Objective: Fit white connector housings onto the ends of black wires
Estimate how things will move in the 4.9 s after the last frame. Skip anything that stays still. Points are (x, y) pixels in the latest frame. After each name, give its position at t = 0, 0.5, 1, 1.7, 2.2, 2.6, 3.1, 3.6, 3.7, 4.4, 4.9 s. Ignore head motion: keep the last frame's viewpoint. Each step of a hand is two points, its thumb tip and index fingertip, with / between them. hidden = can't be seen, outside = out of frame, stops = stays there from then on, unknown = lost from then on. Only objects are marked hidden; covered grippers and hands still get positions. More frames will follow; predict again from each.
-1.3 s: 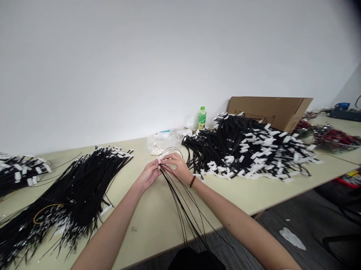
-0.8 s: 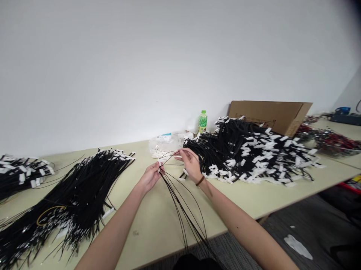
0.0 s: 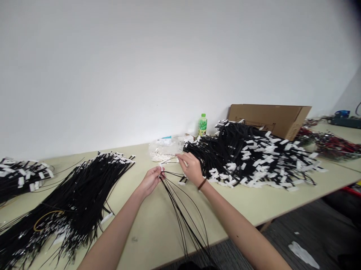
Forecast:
right hand: (180, 159)/(175, 157) (174, 165)/(173, 168) (173, 166)/(172, 169) (173, 167)/(172, 171) (172, 168)/(171, 171) (171, 169)/(171, 172) stops

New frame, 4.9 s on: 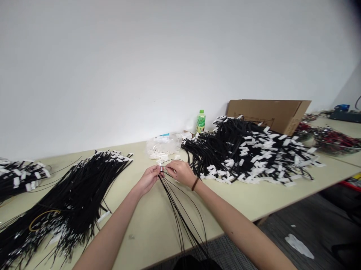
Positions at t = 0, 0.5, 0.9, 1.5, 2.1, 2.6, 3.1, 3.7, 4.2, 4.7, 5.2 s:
right hand: (167, 168)/(166, 170) (167, 168)/(167, 171) (167, 169)/(167, 172) (166, 170)/(167, 172) (166, 170)/(166, 172) (166, 170)/(166, 172) (166, 169)/(166, 171) (169, 165)/(168, 167) (171, 161)/(170, 163) (176, 157)/(173, 155) (194, 148)/(193, 148)

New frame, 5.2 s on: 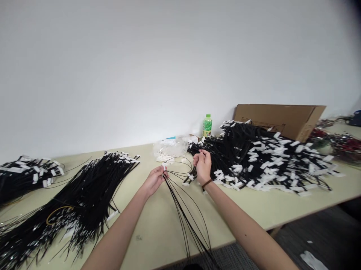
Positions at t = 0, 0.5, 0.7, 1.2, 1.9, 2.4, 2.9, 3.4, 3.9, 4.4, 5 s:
bunch of black wires with white connector: (174, 194) (168, 190) (167, 190) (174, 193) (173, 193) (173, 192) (173, 191) (172, 192) (168, 193) (170, 191) (173, 196)
left hand: (164, 167)/(166, 170) (155, 163)/(157, 164) (154, 163)/(156, 164) (167, 167)/(166, 168) (167, 166)/(168, 168) (167, 166)/(169, 169) (165, 165)/(169, 169) (165, 165)/(168, 169) (162, 166)/(167, 170) (166, 167)/(171, 170) (165, 167)/(168, 171)
right hand: (201, 152)/(200, 152) (189, 156)/(189, 156) (186, 157)/(186, 158) (178, 160)/(180, 162) (174, 166)/(175, 166) (174, 166)/(175, 168) (173, 167)/(173, 169) (173, 167)/(173, 169) (172, 167)/(174, 169) (173, 167)/(174, 169) (176, 170)/(179, 177)

